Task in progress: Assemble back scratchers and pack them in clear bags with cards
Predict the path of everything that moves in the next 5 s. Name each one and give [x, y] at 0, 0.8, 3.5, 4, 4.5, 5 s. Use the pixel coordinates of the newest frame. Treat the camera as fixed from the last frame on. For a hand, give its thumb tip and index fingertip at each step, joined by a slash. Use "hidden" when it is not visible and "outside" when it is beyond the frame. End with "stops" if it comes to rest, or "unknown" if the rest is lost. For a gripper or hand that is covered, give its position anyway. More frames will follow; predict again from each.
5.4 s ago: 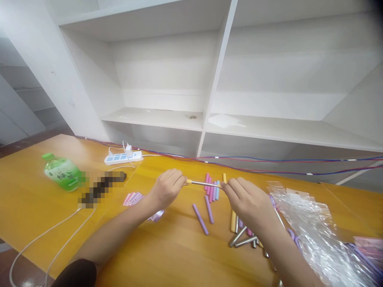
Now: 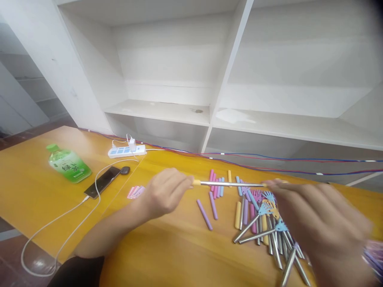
yellow telescopic back scratcher: [230, 184] [216, 194] [212, 182] [219, 185] [214, 191] [224, 184]
clear plastic bag: hidden hidden [372, 138] [247, 156] [227, 172] [218, 170]
left hand: [189, 186]/[195, 181] [192, 196]/[202, 190] [211, 203]/[211, 203] [219, 217]/[218, 218] [212, 220]/[206, 229] [216, 228]/[221, 218]
right hand: [268, 189]/[268, 191] [254, 207]/[245, 204] [335, 180]/[341, 176] [250, 179]/[242, 181] [209, 187]/[202, 191] [222, 187]/[212, 185]

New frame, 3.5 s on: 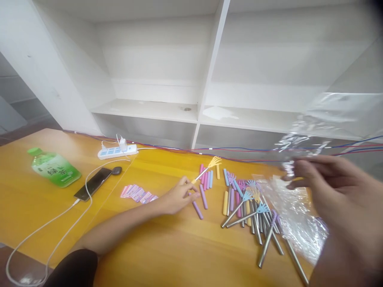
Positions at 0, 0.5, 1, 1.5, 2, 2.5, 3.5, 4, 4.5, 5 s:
yellow telescopic back scratcher: [200, 175] [205, 177] [201, 182] [209, 175] [198, 178] [195, 188] [197, 193] [189, 192] [189, 190] [190, 187]
clear plastic bag: [317, 128] [227, 149] [212, 164] [204, 163] [183, 160] [181, 165] [168, 173] [166, 173] [166, 176] [168, 175]
left hand: [200, 194]/[200, 195] [206, 204]/[206, 207] [200, 207]/[196, 218] [204, 215]/[208, 206] [190, 180]/[201, 189] [185, 177]/[193, 189] [177, 185]/[182, 151] [179, 188]/[180, 151] [181, 186]/[189, 159] [176, 163]/[181, 159]
right hand: [293, 163]/[299, 160] [230, 168]/[224, 171] [197, 179]/[191, 184] [207, 178]/[199, 177] [199, 185]/[191, 181] [193, 195]/[184, 188] [201, 200]/[194, 197] [193, 200]/[187, 188] [191, 196]/[187, 188] [192, 193]/[191, 191]

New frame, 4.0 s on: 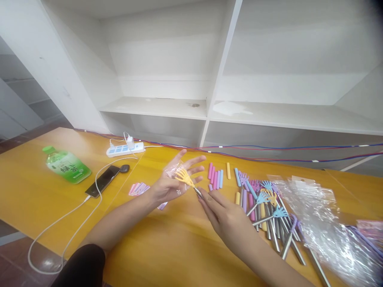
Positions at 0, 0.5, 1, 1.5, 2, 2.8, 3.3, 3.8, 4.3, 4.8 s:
yellow telescopic back scratcher: [199, 194] [199, 191] [200, 188] [202, 187] [204, 187] [204, 189] [196, 181] [197, 181] [195, 182] [190, 173]
clear plastic bag: [175, 173] [175, 177] [177, 175] [177, 170] [181, 169] [186, 170] [181, 164] [186, 164] [179, 162] [175, 159]
left hand: [189, 190]/[189, 150] [192, 187]/[199, 159] [185, 162]/[190, 158] [186, 160]/[186, 161] [190, 164]/[188, 162] [193, 169]/[194, 172] [181, 157]/[187, 160] [191, 167]/[196, 172] [179, 155]/[183, 157] [180, 156]/[182, 159]
right hand: [204, 202]/[197, 189] [202, 198]/[197, 189] [202, 195]/[201, 192] [202, 190]/[203, 190] [202, 190]/[203, 189] [201, 190]/[204, 190] [198, 189]/[200, 198] [198, 190]/[198, 196] [198, 190]/[202, 201] [202, 188]/[205, 182]

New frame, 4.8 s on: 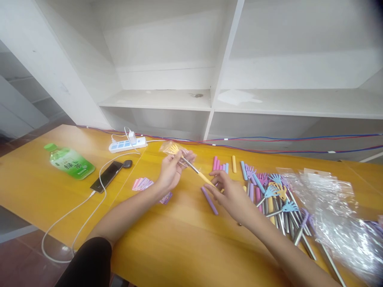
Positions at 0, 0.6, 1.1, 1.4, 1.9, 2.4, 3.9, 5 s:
yellow telescopic back scratcher: [193, 167] [190, 162] [187, 159] [186, 160] [192, 164] [191, 165] [195, 165] [196, 225]
clear plastic bag: [177, 153] [183, 158] [183, 156] [183, 157] [190, 162] [191, 166] [193, 159] [194, 221]
left hand: [182, 151]/[185, 153] [193, 160]/[195, 163] [195, 161]/[196, 163] [194, 160]/[193, 159] [203, 172]/[203, 171] [199, 166]/[199, 167] [205, 206]/[212, 196] [167, 201]/[170, 190]
right hand: [206, 183]/[209, 177] [211, 183]/[218, 187] [209, 191]/[212, 179] [217, 184]/[211, 185] [211, 187]/[207, 189] [211, 201]/[206, 190] [204, 204]/[211, 201] [189, 209]/[192, 191]

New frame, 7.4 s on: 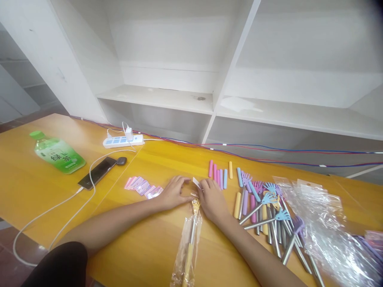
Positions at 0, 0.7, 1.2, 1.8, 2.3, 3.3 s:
yellow telescopic back scratcher: [191, 239] [191, 239] [187, 232] [189, 237] [187, 236] [181, 242]
clear plastic bag: [189, 239] [190, 238] [184, 230] [185, 236] [183, 235] [176, 241]
left hand: [194, 199]/[191, 182] [195, 194]/[193, 186] [188, 182]/[187, 177] [194, 193]/[192, 179] [190, 189]/[191, 179] [193, 192]/[194, 191]
right hand: [200, 187]/[200, 190] [201, 185]/[201, 188] [197, 196]/[192, 194] [198, 193]/[196, 194] [200, 192]/[197, 191] [199, 190]/[197, 189]

